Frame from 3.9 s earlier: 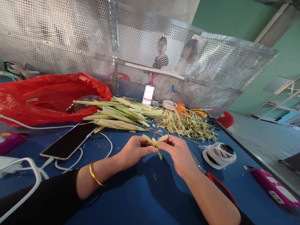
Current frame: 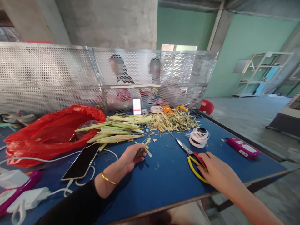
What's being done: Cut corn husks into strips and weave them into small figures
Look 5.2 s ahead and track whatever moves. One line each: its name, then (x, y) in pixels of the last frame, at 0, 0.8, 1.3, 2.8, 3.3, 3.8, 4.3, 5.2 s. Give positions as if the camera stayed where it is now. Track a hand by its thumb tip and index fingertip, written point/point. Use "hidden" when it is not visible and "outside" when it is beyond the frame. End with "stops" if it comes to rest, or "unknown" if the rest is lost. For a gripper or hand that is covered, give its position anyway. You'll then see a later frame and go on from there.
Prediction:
small woven corn husk figure: (144, 148) (145, 146) (145, 147) (151, 137) (159, 130) (160, 129) (158, 128) (138, 133)
scissors with red and yellow handles: (192, 154) (173, 163) (170, 160) (173, 147) (177, 135) (174, 133) (179, 126) (155, 140)
left hand: (146, 146)/(146, 148) (146, 143)/(146, 145) (148, 144)/(147, 146) (152, 136)/(152, 137) (161, 127)/(160, 127) (160, 126)/(160, 126) (159, 124)/(160, 125) (136, 130)/(135, 129)
right hand: (200, 164)/(198, 161) (190, 158)/(169, 167) (184, 154)/(165, 166) (164, 154)/(168, 156) (171, 141)/(171, 140) (168, 138)/(170, 139) (173, 132)/(173, 130) (155, 150)/(155, 140)

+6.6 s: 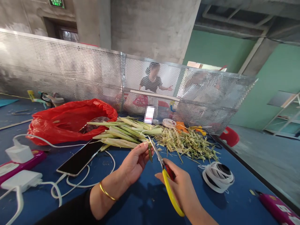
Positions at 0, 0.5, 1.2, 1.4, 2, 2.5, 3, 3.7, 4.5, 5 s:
small woven corn husk figure: (150, 148) (149, 148) (144, 142) (144, 141) (141, 144) (141, 144) (141, 141) (142, 144) (144, 144) (146, 144)
scissors with red and yellow handles: (163, 165) (180, 154) (170, 161) (170, 162) (170, 162) (170, 164) (173, 162) (173, 162) (172, 164) (181, 157)
left hand: (149, 145)/(148, 144) (150, 145)/(147, 144) (150, 146)/(148, 142) (149, 145)/(148, 143) (145, 146)/(145, 139) (145, 146)/(144, 136) (145, 143)/(142, 137) (146, 146)/(142, 140) (142, 147)/(144, 139) (150, 147)/(148, 146)
right hand: (157, 174)/(158, 167) (176, 157)/(174, 150) (168, 172)/(168, 154) (167, 172)/(167, 154) (167, 172)/(167, 156) (171, 170)/(167, 158) (169, 171)/(169, 155) (168, 172)/(168, 155) (170, 173)/(167, 158) (172, 159)/(171, 155)

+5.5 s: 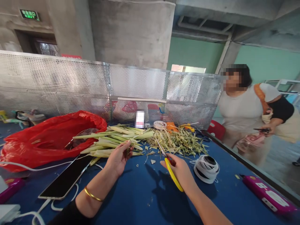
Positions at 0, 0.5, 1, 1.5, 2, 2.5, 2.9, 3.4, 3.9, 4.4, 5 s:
small woven corn husk figure: (128, 149) (140, 157) (150, 163) (154, 170) (154, 167) (154, 174) (154, 172) (149, 164) (142, 150) (150, 140) (152, 143)
scissors with red and yellow handles: (165, 157) (168, 156) (165, 162) (167, 161) (167, 161) (167, 161) (167, 161) (171, 161) (172, 159) (174, 155) (173, 156)
left hand: (133, 144)/(131, 144) (140, 154)/(139, 153) (149, 162)/(147, 159) (157, 168)/(153, 168) (154, 164)/(152, 165) (156, 168)/(154, 172) (157, 167)/(155, 171) (152, 161)/(147, 163) (146, 148)/(142, 149) (153, 140)/(150, 140) (156, 144)/(153, 143)
right hand: (162, 160)/(163, 158) (171, 162)/(170, 155) (168, 158)/(165, 156) (160, 164)/(159, 170) (161, 164)/(160, 166) (162, 165)/(159, 171) (163, 166)/(159, 164) (181, 175)/(178, 165) unknown

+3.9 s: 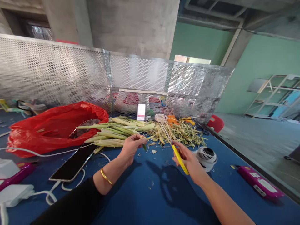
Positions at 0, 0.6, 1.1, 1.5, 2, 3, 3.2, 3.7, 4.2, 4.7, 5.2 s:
small woven corn husk figure: (144, 141) (151, 132) (153, 134) (154, 135) (153, 135) (154, 134) (155, 135) (157, 141) (156, 142) (157, 135) (162, 137)
scissors with red and yellow handles: (172, 150) (174, 147) (174, 148) (175, 148) (174, 149) (176, 149) (176, 149) (175, 151) (174, 152) (176, 147) (169, 158)
left hand: (148, 139)/(144, 140) (154, 132)/(151, 132) (157, 135)/(154, 135) (158, 133)/(154, 132) (157, 132)/(152, 131) (157, 135)/(154, 136) (157, 136)/(155, 137) (159, 140)/(158, 140) (158, 141)/(157, 141) (158, 136)/(157, 135) (160, 139)/(158, 137)

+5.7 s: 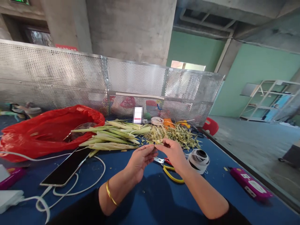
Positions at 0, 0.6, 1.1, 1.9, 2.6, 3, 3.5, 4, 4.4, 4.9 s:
small woven corn husk figure: (157, 144) (151, 152) (145, 151) (137, 144) (141, 144) (139, 144) (142, 143) (148, 149) (150, 150) (150, 153)
scissors with red and yellow handles: (163, 162) (163, 162) (162, 162) (162, 153) (161, 154) (161, 155) (165, 158) (173, 161) stops
left hand: (156, 147)/(155, 148) (152, 152)/(154, 155) (146, 148)/(147, 149) (138, 144)/(138, 147) (142, 147)/(142, 151) (141, 145)/(142, 147) (143, 143)/(144, 143) (150, 150)/(149, 153) (151, 151)/(150, 155) (153, 153)/(150, 159)
right hand: (156, 145)/(158, 148) (153, 148)/(152, 153) (172, 167)/(165, 160) (164, 162)/(163, 148) (166, 161)/(162, 148) (168, 160)/(162, 149) (170, 161)/(169, 158) (148, 153)/(150, 157) (151, 155)/(154, 159) (156, 154)/(158, 159)

